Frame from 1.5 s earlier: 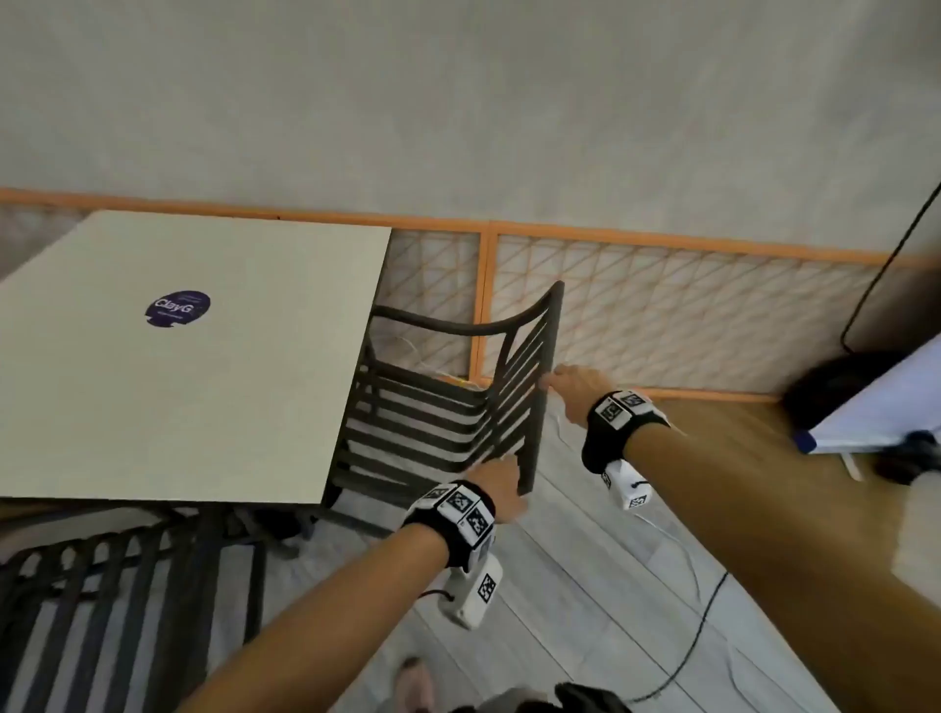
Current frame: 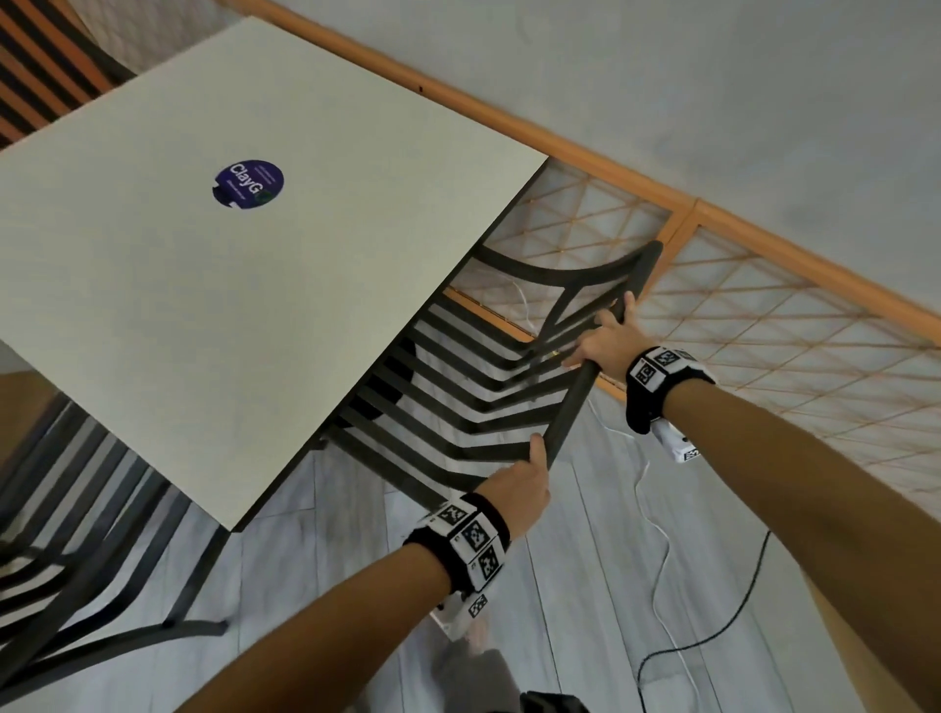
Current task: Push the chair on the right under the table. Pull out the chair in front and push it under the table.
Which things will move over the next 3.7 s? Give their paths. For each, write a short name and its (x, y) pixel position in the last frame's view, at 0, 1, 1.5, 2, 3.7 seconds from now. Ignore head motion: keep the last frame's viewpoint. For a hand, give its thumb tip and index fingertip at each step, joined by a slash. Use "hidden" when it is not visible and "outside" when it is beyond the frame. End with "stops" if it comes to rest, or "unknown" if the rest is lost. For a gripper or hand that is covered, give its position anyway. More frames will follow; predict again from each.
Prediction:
dark slatted armchair: (81, 551) (81, 551) hidden hidden outside

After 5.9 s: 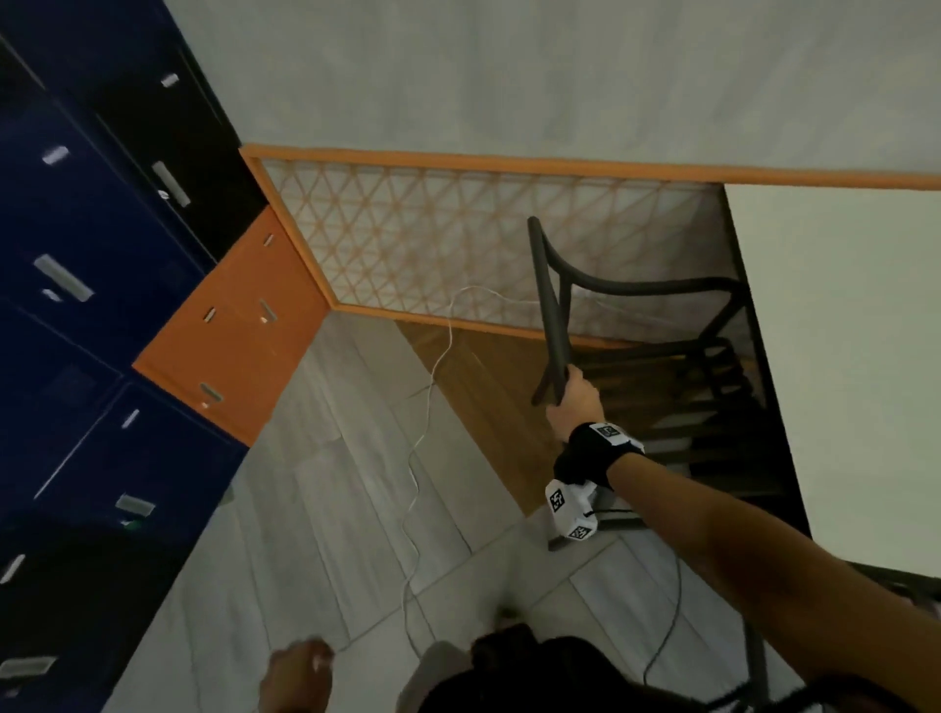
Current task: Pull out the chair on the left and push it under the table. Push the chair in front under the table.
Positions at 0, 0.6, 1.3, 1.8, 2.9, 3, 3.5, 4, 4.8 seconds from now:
dark slatted armchair: hidden (608, 324) (632, 290) (658, 283) (660, 331) (659, 331) (663, 323) (662, 332) (682, 358)

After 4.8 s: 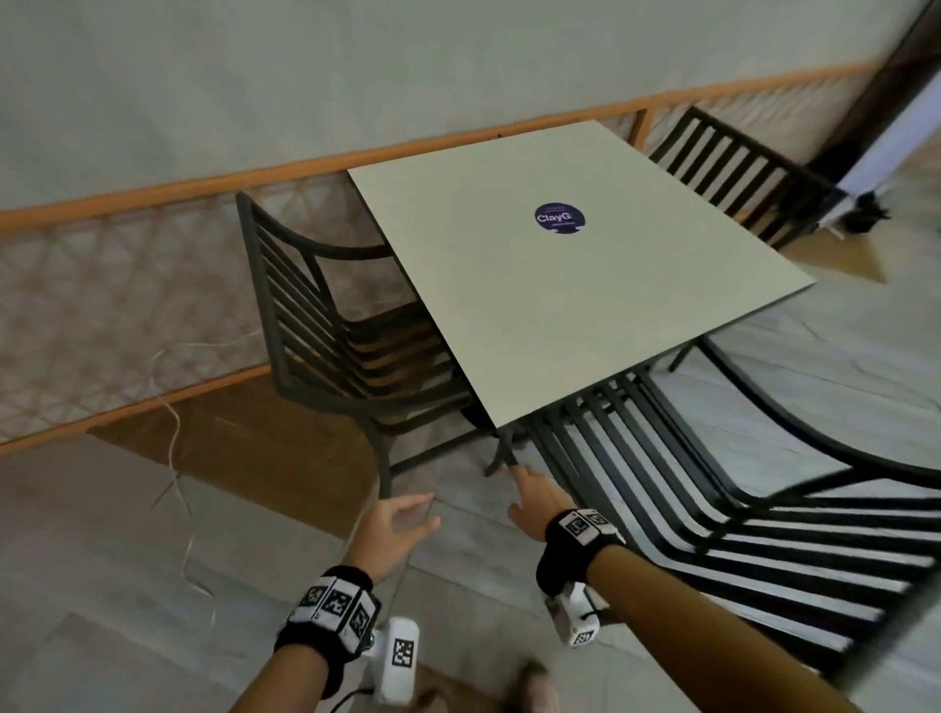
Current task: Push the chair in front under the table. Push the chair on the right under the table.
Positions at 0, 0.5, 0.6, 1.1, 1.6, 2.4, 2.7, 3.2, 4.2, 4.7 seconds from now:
dark slatted armchair: (735, 184) (735, 184) (735, 184) (735, 184) (735, 184) (735, 184) (735, 184) (735, 184) (734, 208) (692, 232)
dark slatted armchair: (706, 515) (706, 515) (657, 527) (657, 541) (674, 550) (710, 539) (720, 367) stops
left hand: (450, 525)/(439, 496) (603, 502)/(606, 496) (623, 503)/(632, 502) (628, 504)/(596, 518) (596, 516)/(570, 505) (635, 519)/(598, 527) (745, 471)/(705, 466) outside (846, 234)/(833, 231) (778, 258)/(761, 246)
right hand: (513, 502)/(511, 468) (750, 424)/(750, 404) (779, 413)/(779, 392) (781, 398)/(781, 387) (777, 420)/(758, 388) (790, 431)/(779, 409) (819, 404)/(812, 384) outside (867, 179)/(852, 169) (802, 177)/(799, 153)

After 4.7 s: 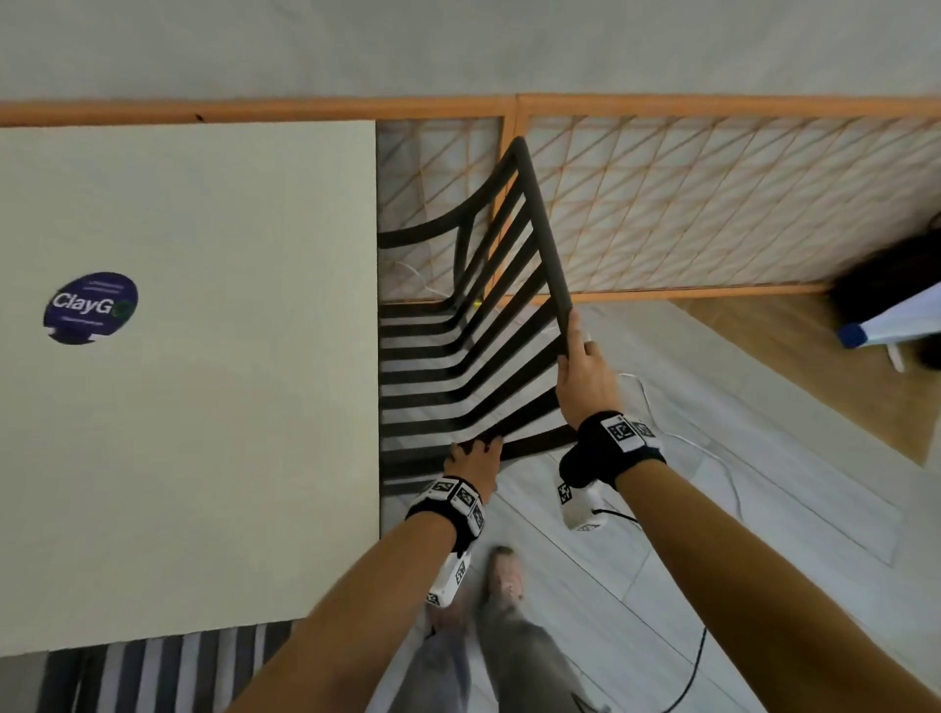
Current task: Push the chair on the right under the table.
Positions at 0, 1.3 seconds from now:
left hand: (489, 476)/(494, 437) (456, 544)/(460, 497)
right hand: (562, 360)/(579, 311) (596, 444)/(608, 391)

